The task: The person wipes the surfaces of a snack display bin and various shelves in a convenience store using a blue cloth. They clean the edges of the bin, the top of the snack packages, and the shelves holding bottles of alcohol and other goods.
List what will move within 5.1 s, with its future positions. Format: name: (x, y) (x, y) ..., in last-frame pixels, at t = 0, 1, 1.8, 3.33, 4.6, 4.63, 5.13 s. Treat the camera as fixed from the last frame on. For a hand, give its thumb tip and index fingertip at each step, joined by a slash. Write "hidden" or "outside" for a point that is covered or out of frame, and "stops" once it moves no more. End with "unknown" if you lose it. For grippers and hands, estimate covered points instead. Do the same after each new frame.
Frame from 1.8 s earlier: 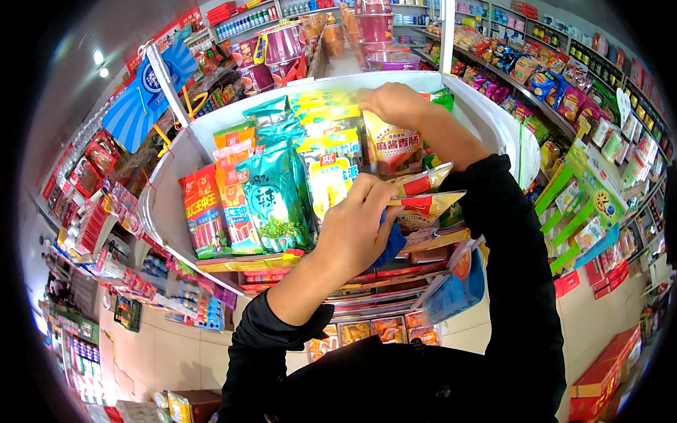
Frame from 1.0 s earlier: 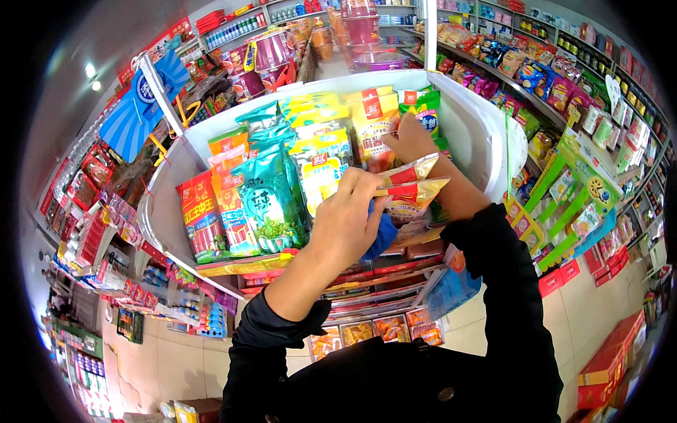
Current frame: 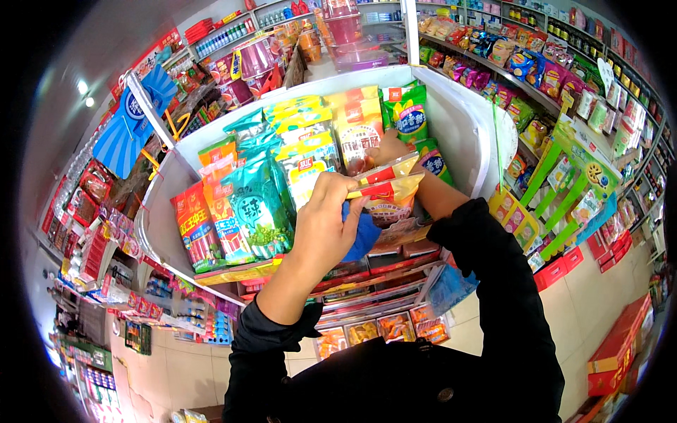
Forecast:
blue cleaning cloth: (361, 235) (337, 193) (363, 213) (344, 251) (337, 292) (336, 294) (333, 314)
bunch of yellow sausage packs: (390, 194) (364, 156) (369, 151) (373, 166) stops
yellow sausage pack: (360, 137) (357, 109) stops
green sausage pack: (406, 113) (406, 113) (406, 113) (407, 124) (392, 105) stops
left hand: (362, 197)/(354, 187) (341, 140)/(327, 128) (378, 175)/(368, 160) (343, 216)/(339, 190) (330, 282)/(325, 266) (329, 282)/(324, 267) (326, 289)/(321, 278)
right hand: (364, 151)/(388, 137) (367, 183)/(368, 151) (373, 167)/(374, 159) (398, 145)/(425, 115) (401, 101)/(399, 93) (400, 98)/(399, 91) (394, 93)/(392, 91)

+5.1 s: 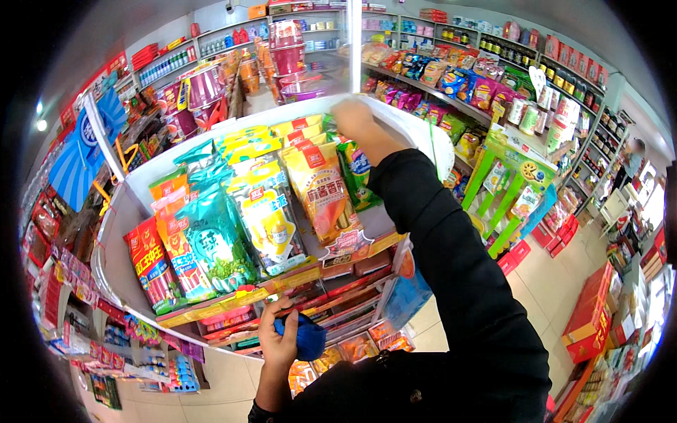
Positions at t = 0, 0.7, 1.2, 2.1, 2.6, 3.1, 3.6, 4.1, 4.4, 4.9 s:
blue cleaning cloth: (305, 336) (313, 337) (318, 331) (360, 232) (356, 189) (355, 162) (353, 157) (353, 173) (379, 156) (380, 164)
green sausage pack: (335, 129) (338, 133) (342, 130) (359, 152) (347, 133) (337, 130) (337, 127) (345, 119) (350, 116) (345, 120)
left hand: (294, 313)/(287, 303) (302, 312)/(297, 302) (306, 304)/(303, 295) (319, 114)/(332, 106) (320, 119)/(329, 118) (320, 119)/(322, 119) (327, 110)/(327, 106) (323, 113)/(319, 107) (344, 113)/(338, 106) (344, 106)/(332, 107)
right hand: (339, 118)/(337, 116) (335, 124)/(340, 121) (330, 122)/(339, 113) (364, 193)/(366, 187) (347, 149)/(349, 145) (349, 126)/(351, 117) (358, 113)/(360, 113) (340, 134)/(340, 119) (344, 136)/(346, 129) (343, 141)/(344, 133)

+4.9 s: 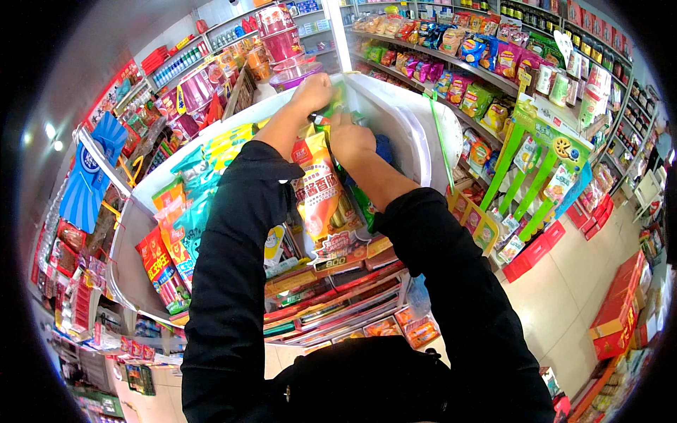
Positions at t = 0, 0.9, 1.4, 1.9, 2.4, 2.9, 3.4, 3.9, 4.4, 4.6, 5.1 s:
blue cleaning cloth: (383, 150) (388, 157) (396, 167) (394, 168) (396, 177) (397, 260) (425, 293) (422, 304) (423, 311) (424, 316) (414, 320)
green sausage pack: (338, 106) (342, 106) (337, 113) (345, 117) (344, 122) (343, 111) stops
green sausage pack: (362, 201) (362, 201) (362, 201) (362, 201) (362, 201) (362, 201) (385, 195) (384, 191) (377, 192) (376, 188) (363, 161)
left hand: (337, 90)/(324, 93) (333, 114)/(331, 107) (337, 109)/(337, 102) (345, 96)/(341, 94) (321, 117)/(324, 106) (354, 147)/(356, 141) (353, 165)/(350, 162) (345, 164)/(350, 151) (349, 168)/(343, 165) (350, 166)/(343, 161) (329, 133)/(322, 127)
right hand: (339, 129)/(340, 120) (339, 136)/(344, 124) (342, 153)/(354, 131) (347, 144)/(351, 132) (341, 162)/(355, 146) (393, 215)/(390, 200) (426, 258)/(426, 245) (422, 276)/(418, 269) (415, 284)/(414, 269) (417, 285)/(415, 271) (408, 291)/(404, 275)

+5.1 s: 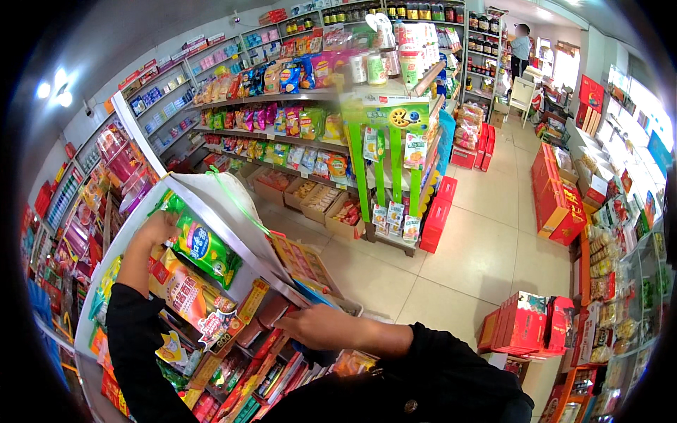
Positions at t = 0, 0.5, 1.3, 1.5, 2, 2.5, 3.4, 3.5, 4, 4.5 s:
blue cleaning cloth: (315, 354) (289, 354) (253, 300) (253, 302) (252, 303) (251, 300) (239, 292) (237, 293) (228, 297) (223, 289)
bunch of yellow sausage packs: (188, 291) (188, 291) (188, 291) (188, 291) (188, 291) (188, 291) (183, 284) (182, 287) (176, 282) (173, 274)
green sausage pack: (203, 247) (203, 251) (196, 231) (197, 236) (199, 237) (195, 233) (184, 244) stops
left hand: (179, 232)/(171, 230) (179, 220)/(174, 227) (176, 212)/(171, 215) (184, 204)/(178, 212) (185, 197)/(184, 199) (217, 289)/(194, 255) (215, 320)/(190, 292) (214, 322)/(189, 296) (204, 314)/(184, 290) (196, 301)/(167, 282)
right hand: (292, 334)/(281, 322) (268, 329)/(255, 316) (219, 272)/(209, 247) (224, 272)/(210, 243) (224, 275)/(210, 244) (221, 272)/(211, 248) (199, 278)/(210, 266) (197, 283)/(212, 274) (186, 282)/(194, 267) (184, 275)/(197, 267)

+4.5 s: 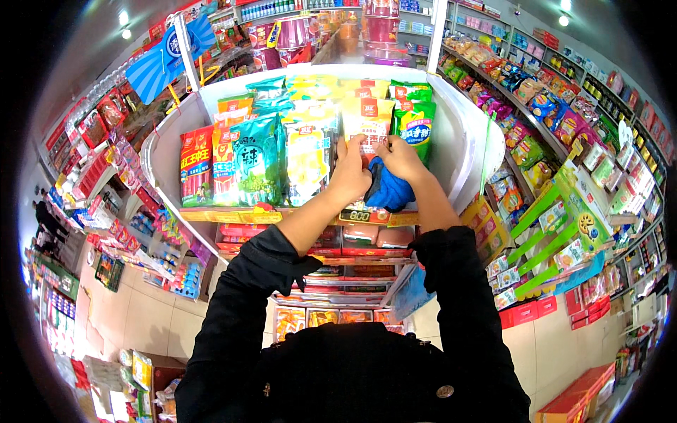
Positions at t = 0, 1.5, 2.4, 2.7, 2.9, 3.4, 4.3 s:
blue cleaning cloth: (387, 186) (385, 175) (389, 191) (387, 192) (393, 194) (383, 98) (299, 112)
bunch of yellow sausage packs: (367, 135) (368, 130) (366, 139) (363, 140) (348, 144) stops
left hand: (362, 170)/(357, 134) (359, 106)/(363, 118) (366, 121)/(356, 120) (361, 126)/(358, 115) (373, 137)/(361, 112) (399, 169)/(378, 129) (339, 192)/(315, 149)
right hand: (373, 146)/(385, 151) (360, 132)/(360, 129) (366, 146)/(384, 134) (362, 147)/(390, 124) (375, 146)/(395, 135) (368, 115)/(366, 104) (300, 142)/(288, 133)

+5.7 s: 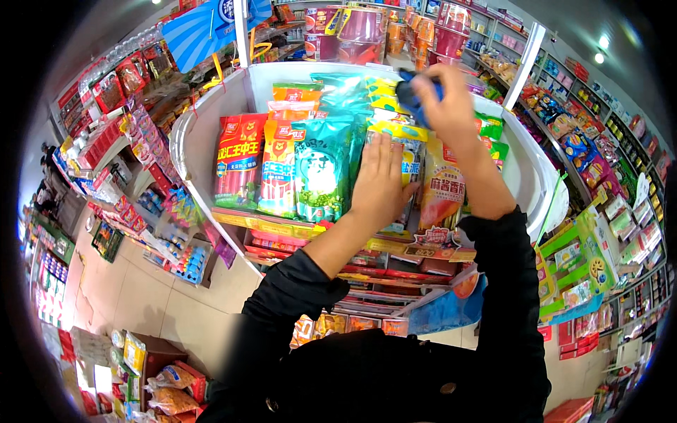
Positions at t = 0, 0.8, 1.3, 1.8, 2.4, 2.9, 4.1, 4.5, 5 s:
blue cleaning cloth: (417, 95) (337, 119) (320, 65) (313, 77) (281, 137) (253, 135) (239, 196) (250, 191) (262, 178)
red sausage pack: (239, 160) (239, 160) (239, 160) (239, 160) (239, 160) (239, 160) (244, 154) (251, 152) (257, 135)
left hand: (414, 184)/(398, 146) (363, 195)/(341, 152) (363, 199)/(344, 154) (356, 200)/(344, 162) (293, 235)/(290, 213) (268, 191)/(245, 167) (255, 204)/(230, 175) (259, 207)/(241, 174) (267, 196)/(254, 162)
right hand: (417, 90)/(422, 83) (342, 118)/(333, 110) (321, 69)/(320, 54) (317, 78)/(313, 72) (288, 129)/(282, 124) (257, 132)/(256, 129) (246, 117)/(263, 119) (262, 127)/(271, 128) (261, 102)/(275, 97)

